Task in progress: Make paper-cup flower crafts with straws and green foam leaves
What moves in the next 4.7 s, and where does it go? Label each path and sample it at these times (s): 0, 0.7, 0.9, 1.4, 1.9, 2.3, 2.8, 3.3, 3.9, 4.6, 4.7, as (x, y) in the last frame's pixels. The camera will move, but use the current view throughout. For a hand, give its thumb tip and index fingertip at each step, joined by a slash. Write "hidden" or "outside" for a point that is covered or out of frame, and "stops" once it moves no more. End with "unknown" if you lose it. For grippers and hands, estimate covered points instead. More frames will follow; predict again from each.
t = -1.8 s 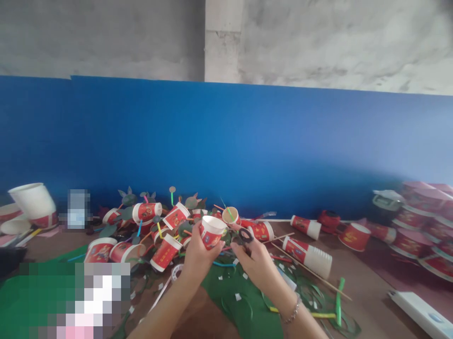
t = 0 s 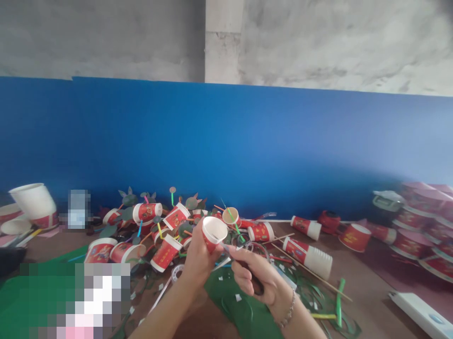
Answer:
red and white paper cup: (214, 234) (212, 236) (214, 235) (216, 241) (202, 232) (211, 240) (220, 240) (215, 242) (209, 235) (215, 241) (216, 242)
black-handled scissors: (248, 274) (246, 266) (246, 266) (250, 265) (255, 253) (255, 233) (252, 245) (269, 237) (249, 272) (231, 292) (231, 292)
left hand: (222, 245)/(208, 223) (219, 245)/(205, 222) (220, 248)/(208, 223) (222, 250)/(213, 225) (215, 235)/(208, 218) (209, 230)/(218, 234) (231, 258)/(221, 230) (217, 240)/(221, 233) (209, 228)/(213, 231) (215, 232)/(218, 234) (216, 233)/(218, 235)
right hand: (228, 246)/(226, 260) (233, 245)/(253, 262) (234, 244)/(247, 259) (236, 244)/(257, 266) (248, 233)/(240, 241) (235, 238)/(231, 240) (235, 244)/(232, 247) (250, 236)/(245, 235) (257, 265)/(242, 257) (282, 249)/(278, 250) (280, 248)/(276, 249)

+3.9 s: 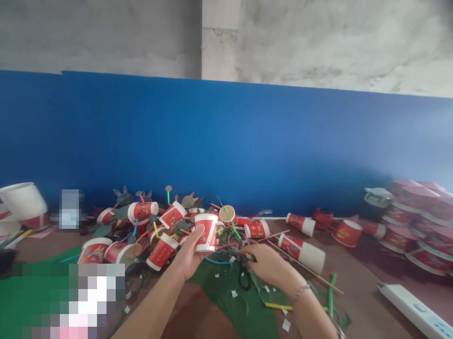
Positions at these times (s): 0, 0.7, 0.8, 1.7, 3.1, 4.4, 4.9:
red and white paper cup: (205, 233) (211, 239) (212, 240) (208, 239) (207, 232) stops
black-handled scissors: (243, 268) (222, 291) stops
long wooden stick: (306, 268) (306, 268) (306, 268) hidden (215, 284) (218, 284) (218, 287)
left hand: (205, 226)/(209, 229) (211, 230)/(214, 232) (212, 231)/(214, 233) (216, 233)/(213, 230) (221, 242)/(209, 224) (217, 240)/(207, 221) (217, 240)/(207, 220)
right hand: (252, 261)/(238, 254) (277, 246)/(273, 246) (275, 245)/(272, 245) (262, 266)/(260, 259) (239, 295)/(228, 296) stops

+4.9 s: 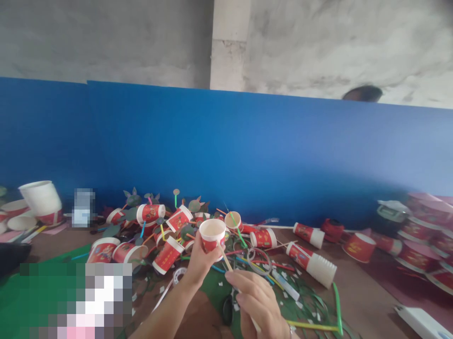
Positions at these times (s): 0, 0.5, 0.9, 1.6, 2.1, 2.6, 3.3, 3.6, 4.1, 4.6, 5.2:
red and white paper cup: (212, 235) (213, 237) (212, 237) (210, 236) (209, 236) (209, 236) (206, 234) (210, 235) (217, 240) (214, 262) (219, 270)
black-handled scissors: (230, 299) (230, 299) (230, 299) (230, 299) (230, 299) (230, 299) (230, 299) (230, 299) (232, 300) (259, 284) (238, 290)
long wooden stick: (239, 290) (243, 286) (248, 284) (243, 284) (244, 284) (248, 284) (272, 280) (280, 263) (283, 266) stops
left hand: (224, 246)/(213, 225) (225, 247)/(214, 226) (224, 246)/(213, 227) (224, 243)/(211, 227) (222, 243)/(210, 227) (223, 244)/(209, 228) (219, 239)/(207, 228) (221, 242)/(210, 228) (227, 248)/(217, 232) (220, 273)/(211, 248) (223, 281)/(218, 254)
right hand: (245, 303)/(235, 302) (247, 298)/(237, 298) (251, 295)/(244, 297) (245, 299)/(235, 297) (248, 297)/(240, 294) (249, 293)/(243, 291) (294, 309)/(285, 299) (264, 255)/(256, 256) (242, 297)/(231, 273) (258, 271)/(237, 251) (243, 277)/(225, 262)

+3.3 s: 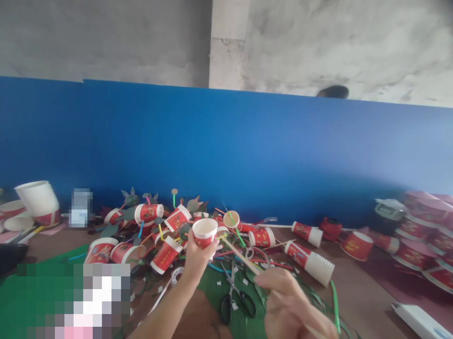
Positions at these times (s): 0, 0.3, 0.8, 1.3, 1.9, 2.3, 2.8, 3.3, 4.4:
red and white paper cup: (205, 234) (208, 235) (215, 239) (212, 261) (217, 269) (217, 269) (217, 271) stops
black-handled scissors: (234, 295) (234, 295) (229, 299) (251, 280) (233, 290) (229, 292) (228, 287) (230, 281) (224, 292)
long wooden stick: (265, 281) (277, 262) (280, 265) stops
left hand: (217, 239)/(206, 227) (219, 241)/(208, 228) (225, 247)/(215, 232) (218, 273)/(209, 248) (222, 281)/(216, 254) (225, 282)/(217, 254) (223, 285)/(217, 256) (220, 285)/(217, 259) (218, 287)/(219, 261)
right hand: (291, 308)/(282, 298) (262, 254)/(254, 255) (240, 296)/(229, 272) (256, 270)/(235, 251) (241, 276)/(223, 261) (239, 276)/(223, 263) (238, 277)/(221, 263) (238, 279)/(220, 271) (237, 278)/(222, 263)

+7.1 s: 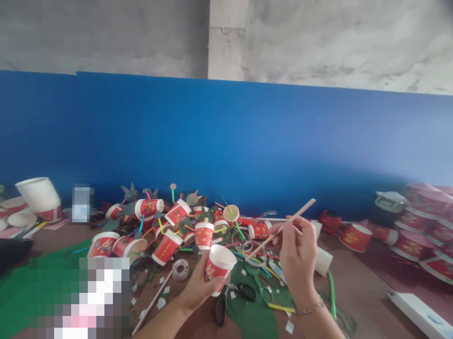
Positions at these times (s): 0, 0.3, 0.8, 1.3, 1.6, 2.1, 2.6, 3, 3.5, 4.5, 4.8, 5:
red and white paper cup: (219, 268) (226, 273) (216, 265) (213, 262) (213, 261) (218, 275) (206, 257) (232, 286) (215, 268) (217, 262) stops
long wooden stick: (281, 229) (260, 239) (251, 248) hidden hidden hidden hidden (245, 316) (221, 251) (265, 231) (280, 232) (239, 235)
left hand: (223, 277)/(222, 250) (228, 294)/(230, 260) (218, 269)/(221, 250) (216, 265)/(218, 251) (216, 266)/(216, 247) (227, 284)/(223, 262) (211, 268)/(208, 245) (230, 307)/(230, 268) (227, 274)/(226, 261) (225, 276)/(213, 247) (226, 276)/(213, 248) (227, 279)/(215, 247)
right hand: (287, 223)/(286, 222) (269, 219)/(267, 223) (246, 250)/(238, 247) (235, 272)/(225, 266) (234, 272)/(223, 267) (227, 268)/(213, 263) (230, 280)/(216, 258) (222, 244)/(222, 255) (240, 230)/(239, 242) (286, 221)/(279, 227) (287, 229)/(280, 232) (231, 240)/(231, 238)

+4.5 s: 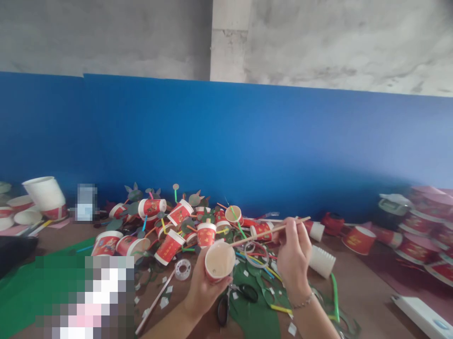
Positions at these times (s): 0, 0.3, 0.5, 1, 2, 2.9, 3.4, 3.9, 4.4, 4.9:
red and white paper cup: (219, 263) (216, 260) (217, 262) (225, 269) (229, 278) (227, 268) (224, 263) stops
long wooden stick: (270, 232) (285, 232) (245, 235) (243, 248) (249, 258) (258, 259) (254, 267) (253, 270) (264, 274) (258, 272)
left hand: (228, 276)/(216, 247) (229, 276)/(216, 248) (230, 280)/(218, 247) (234, 288)/(224, 254) (238, 299)/(230, 260) (235, 288)/(226, 254) (233, 281)/(227, 254) stops
right hand: (289, 222)/(282, 228) (291, 230)/(284, 233) (234, 240)/(234, 239) (232, 255)/(230, 253) (234, 260)/(232, 262) (234, 251)/(234, 258) (240, 273)/(226, 271) (240, 277)/(240, 278) (238, 277)/(239, 284) (239, 276)/(233, 278)

